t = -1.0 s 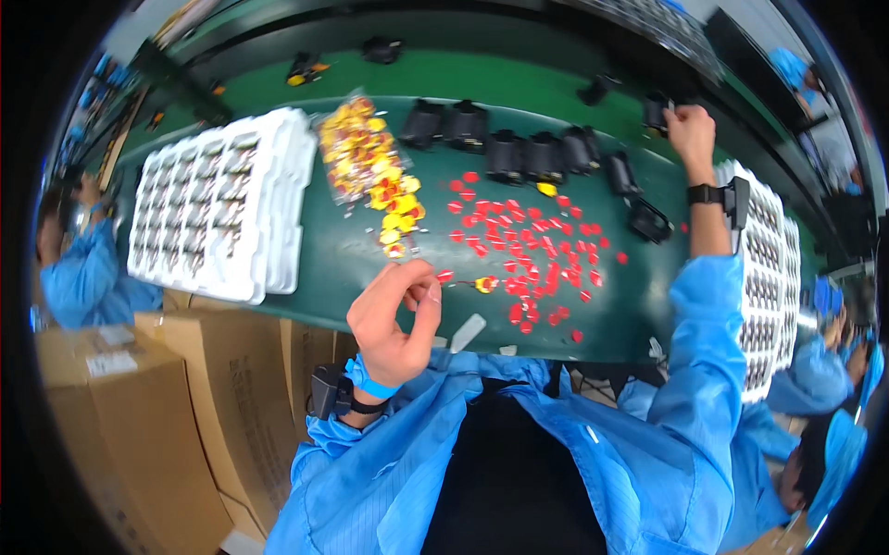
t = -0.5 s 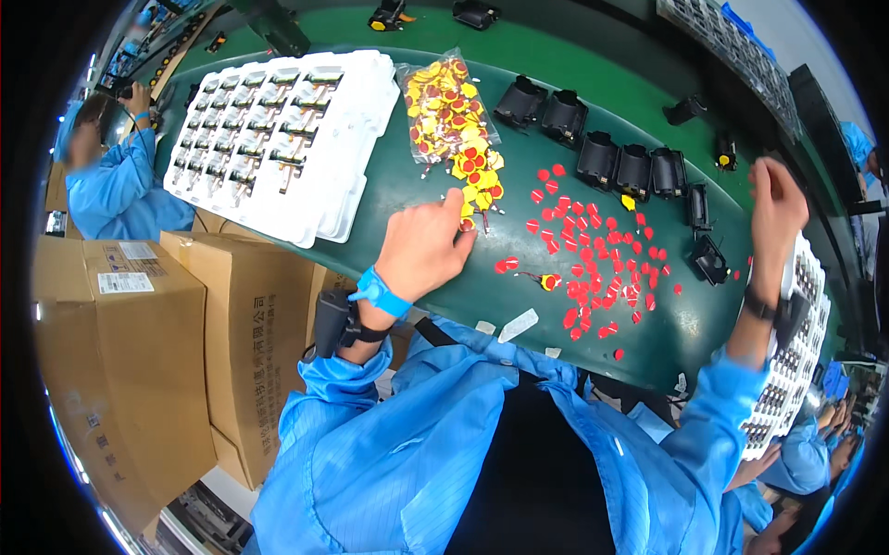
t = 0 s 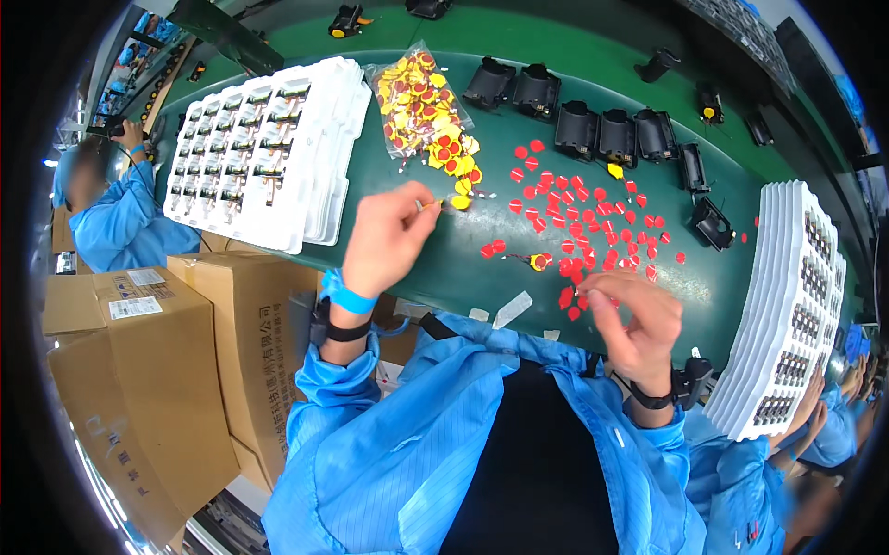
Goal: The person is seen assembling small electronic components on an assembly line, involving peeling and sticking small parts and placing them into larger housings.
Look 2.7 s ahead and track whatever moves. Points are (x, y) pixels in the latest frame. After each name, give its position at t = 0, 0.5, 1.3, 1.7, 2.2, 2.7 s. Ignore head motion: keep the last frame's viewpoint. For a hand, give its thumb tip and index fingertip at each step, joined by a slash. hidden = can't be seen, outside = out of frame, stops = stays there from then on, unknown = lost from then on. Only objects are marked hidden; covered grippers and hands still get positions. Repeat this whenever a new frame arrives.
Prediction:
small yellow disc with wire: (438, 204) (538, 252) (685, 316) (689, 303) (680, 304) (661, 253)
black plastic housing: (428, 7) (428, 7) (428, 7) (428, 7) (515, 94) (619, 254)
left hand: (431, 213)/(426, 212) (534, 234)/(543, 243) (612, 277)/(611, 279) (586, 219)/(586, 208) (394, 20)/(390, 14) (612, 286)/(609, 257)
right hand: (602, 293)/(599, 284) (548, 254)/(545, 276) (689, 318)/(671, 337) (691, 306)/(682, 300) (684, 308)/(678, 305) (671, 263)/(657, 258)

